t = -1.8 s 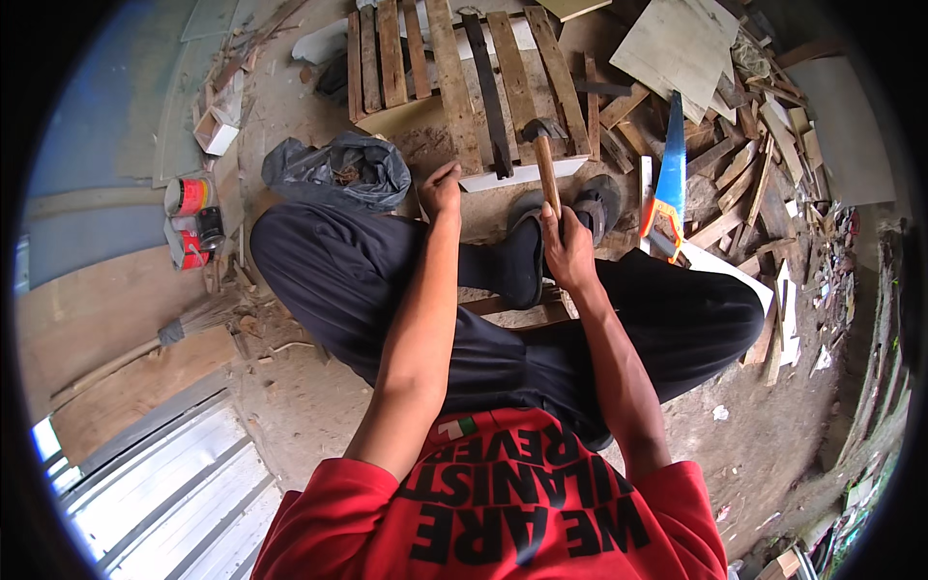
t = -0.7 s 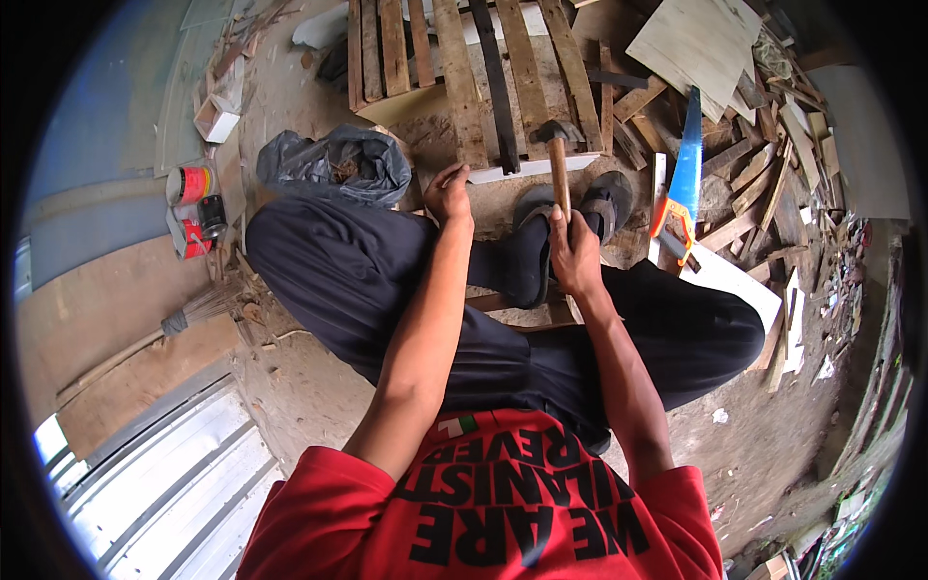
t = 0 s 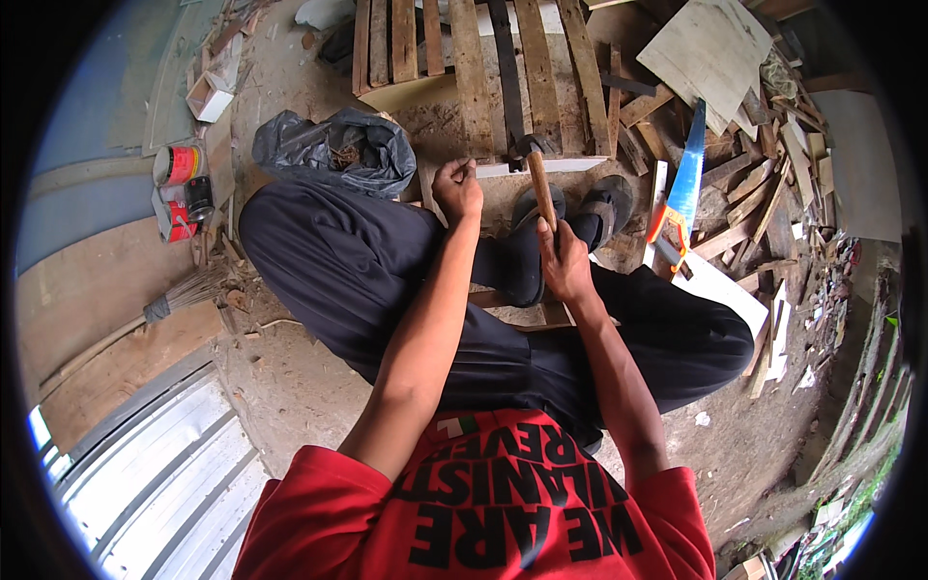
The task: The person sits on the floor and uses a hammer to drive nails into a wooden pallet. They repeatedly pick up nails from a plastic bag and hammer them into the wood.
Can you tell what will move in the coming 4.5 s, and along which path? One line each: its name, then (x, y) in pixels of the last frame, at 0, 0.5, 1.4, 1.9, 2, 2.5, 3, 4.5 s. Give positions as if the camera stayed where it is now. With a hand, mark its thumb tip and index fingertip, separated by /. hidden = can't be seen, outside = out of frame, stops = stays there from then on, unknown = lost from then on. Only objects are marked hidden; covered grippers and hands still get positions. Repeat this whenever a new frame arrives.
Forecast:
claw hammer with wooden handle: (542, 188) (509, 190) (517, 185) (513, 195) (514, 195) (518, 190) (507, 187) (598, 171)
right hand: (543, 222)/(549, 237) (514, 226)/(531, 232) (522, 222)/(537, 231) (520, 230)/(534, 235) (520, 231)/(535, 238) (521, 227)/(536, 234) (515, 224)/(532, 226) (586, 206)/(584, 221)

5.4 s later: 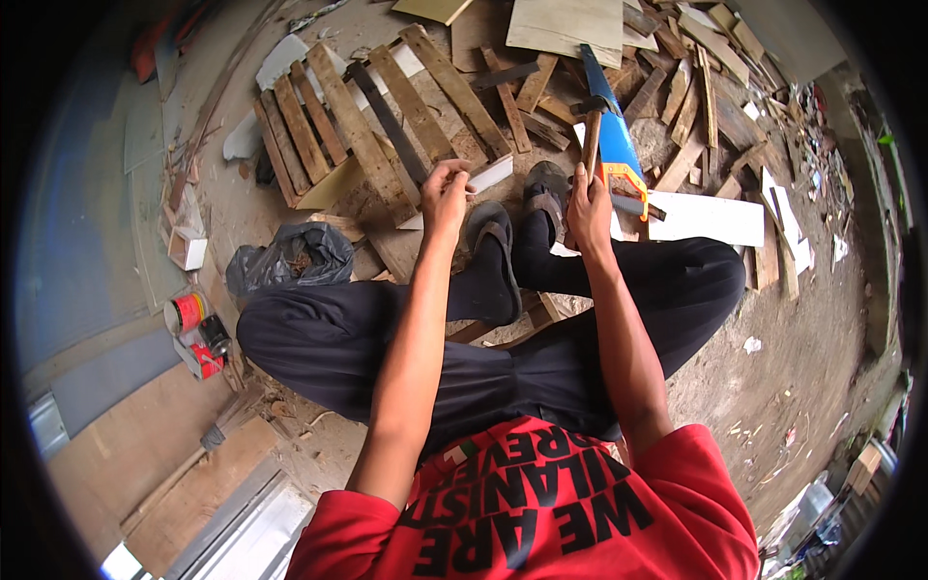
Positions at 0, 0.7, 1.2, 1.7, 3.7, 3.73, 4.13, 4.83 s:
claw hammer with wooden handle: (590, 145) (590, 141) (598, 141) (595, 141) (538, 172) stops
long dark nail: (464, 187) (474, 166) (480, 152) (477, 152) (491, 163) stops
left hand: (464, 173)/(470, 167) (487, 145)/(484, 147) (489, 146)/(486, 143) (489, 148)/(486, 146) (504, 156)/(501, 152) stops
right hand: (579, 166)/(575, 191) (579, 161)/(568, 184) (586, 159)/(573, 182) (583, 159)/(571, 184) (538, 208)/(549, 223) stops

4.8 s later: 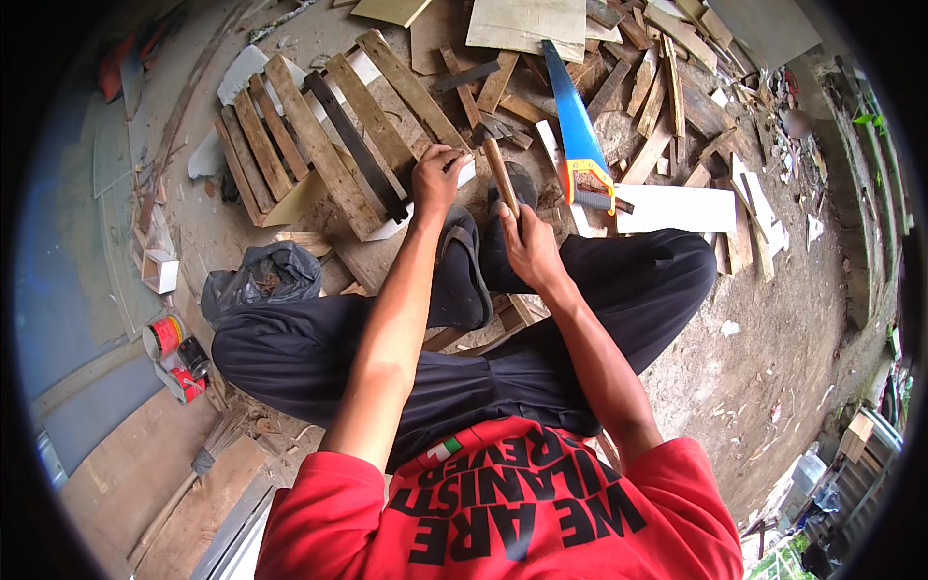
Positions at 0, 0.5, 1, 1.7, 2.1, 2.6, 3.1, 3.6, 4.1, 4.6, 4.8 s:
claw hammer with wooden handle: (502, 175) (497, 178) (497, 171) (495, 172) (514, 169) stops
left hand: (467, 157)/(461, 153) (468, 158)/(464, 154) (467, 158)/(465, 154) (469, 159)/(464, 154) (469, 160)/(463, 153) (462, 162)/(460, 152) (460, 153)/(456, 149) (446, 159)/(442, 155) (451, 155)/(447, 153) stops

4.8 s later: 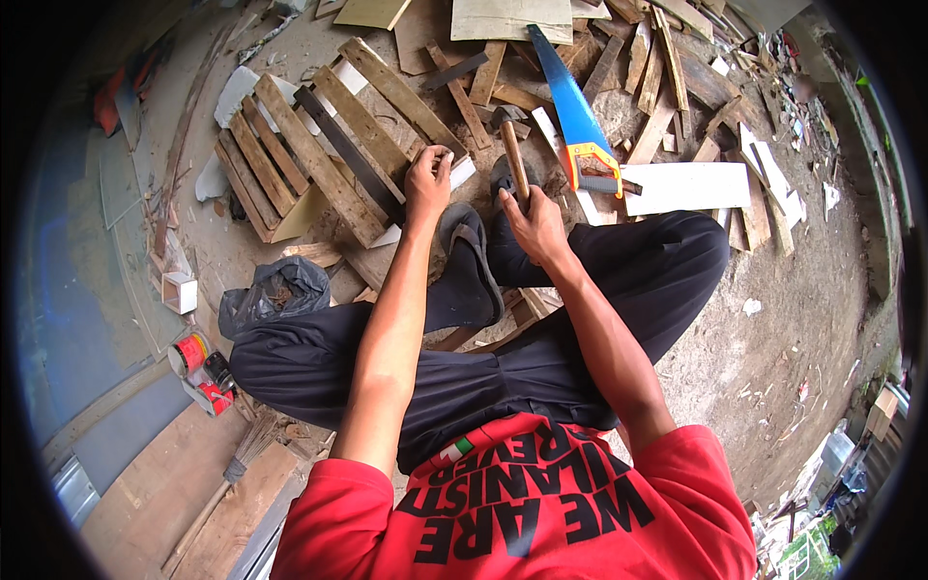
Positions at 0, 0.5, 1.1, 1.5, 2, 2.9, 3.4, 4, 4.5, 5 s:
claw hammer with wooden handle: (515, 158) (514, 158) (511, 161) (511, 161) (488, 171) (484, 174) (492, 164) (489, 166) (485, 175) (512, 169)
long dark nail: (438, 162) (437, 164) (438, 164) (438, 163) (444, 162) (457, 161) (459, 158) (459, 160) (458, 160) (448, 171)
right hand: (503, 193)/(524, 208) (503, 194)/(523, 208) (501, 195)/(521, 208) (500, 196)/(521, 209) (495, 208)/(511, 216) (496, 210)/(513, 215) (499, 208)/(513, 210) (498, 210)/(514, 212) (498, 212)/(514, 213) (514, 207)/(528, 214)

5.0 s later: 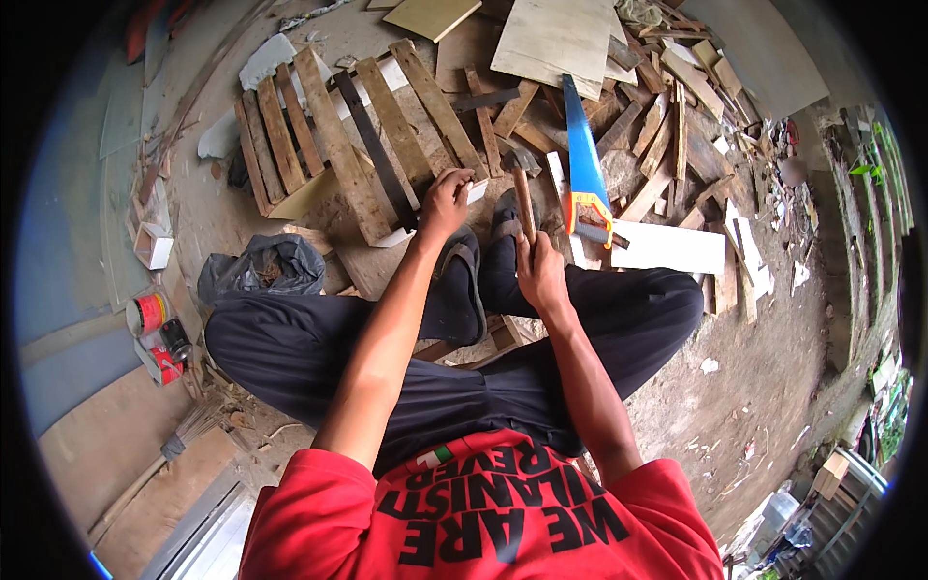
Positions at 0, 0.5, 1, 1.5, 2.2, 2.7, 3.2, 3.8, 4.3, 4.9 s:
claw hammer with wooden handle: (525, 202) (502, 197) (503, 197) (513, 199) (518, 200) (510, 198) (504, 212) (518, 219) (505, 218) (510, 217)
left hand: (468, 184)/(470, 173) (472, 179)/(470, 174) (474, 181)/(472, 176) (456, 151)/(450, 147) (467, 122)/(448, 140) stops
right hand: (519, 236)/(530, 246) (502, 237)/(513, 242) (500, 238)/(514, 245) (511, 235)/(520, 241) (513, 233)/(519, 252) (508, 235)/(512, 252) (506, 246)/(514, 259) stops

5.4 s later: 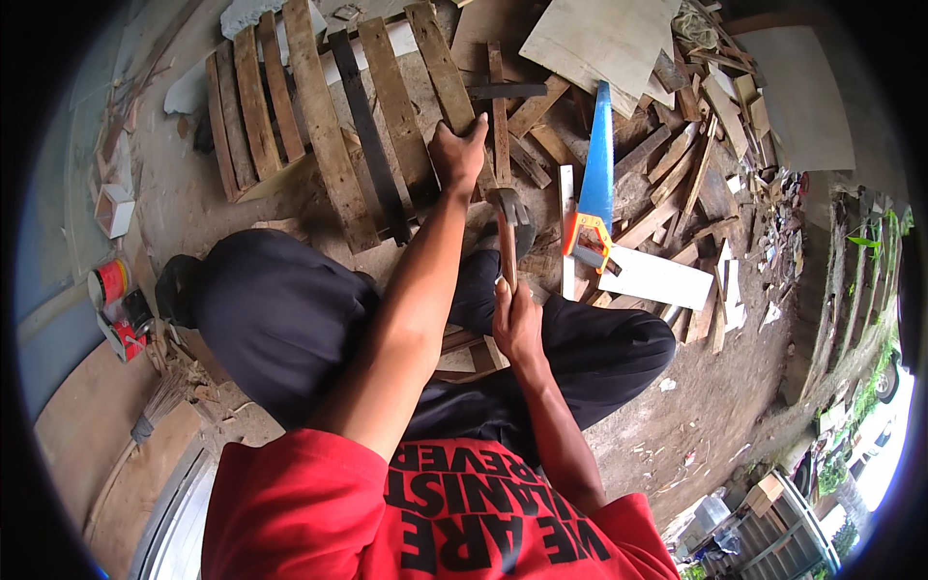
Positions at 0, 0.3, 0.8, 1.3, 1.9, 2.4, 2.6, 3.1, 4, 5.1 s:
claw hammer with wooden handle: (508, 245) (503, 248) (513, 261) (526, 265) (523, 256) (546, 249) (560, 242) (545, 237) (406, 201) (375, 196)
black plastic bag of nails: (175, 287) (175, 287) (175, 287) (175, 287) (175, 287) (175, 287) (175, 287) (175, 287) (244, 286) (235, 286)
left hand: (487, 116)/(460, 128) (489, 117)/(462, 129) (491, 116)/(461, 127) (490, 118)/(464, 128) (491, 117)/(464, 128) (482, 107)/(451, 123) (477, 108)/(444, 123) (350, 74)/(333, 86) (244, 273)/(241, 266) (251, 282)/(237, 270)
right hand: (502, 283)/(506, 290) (498, 285)/(502, 289) (498, 298)/(501, 298) (509, 290)/(512, 292) (505, 289)/(512, 289) (538, 281)/(528, 295) (549, 276)/(534, 292) (526, 269)/(519, 287) (321, 197)/(323, 166) (275, 292)/(261, 283)

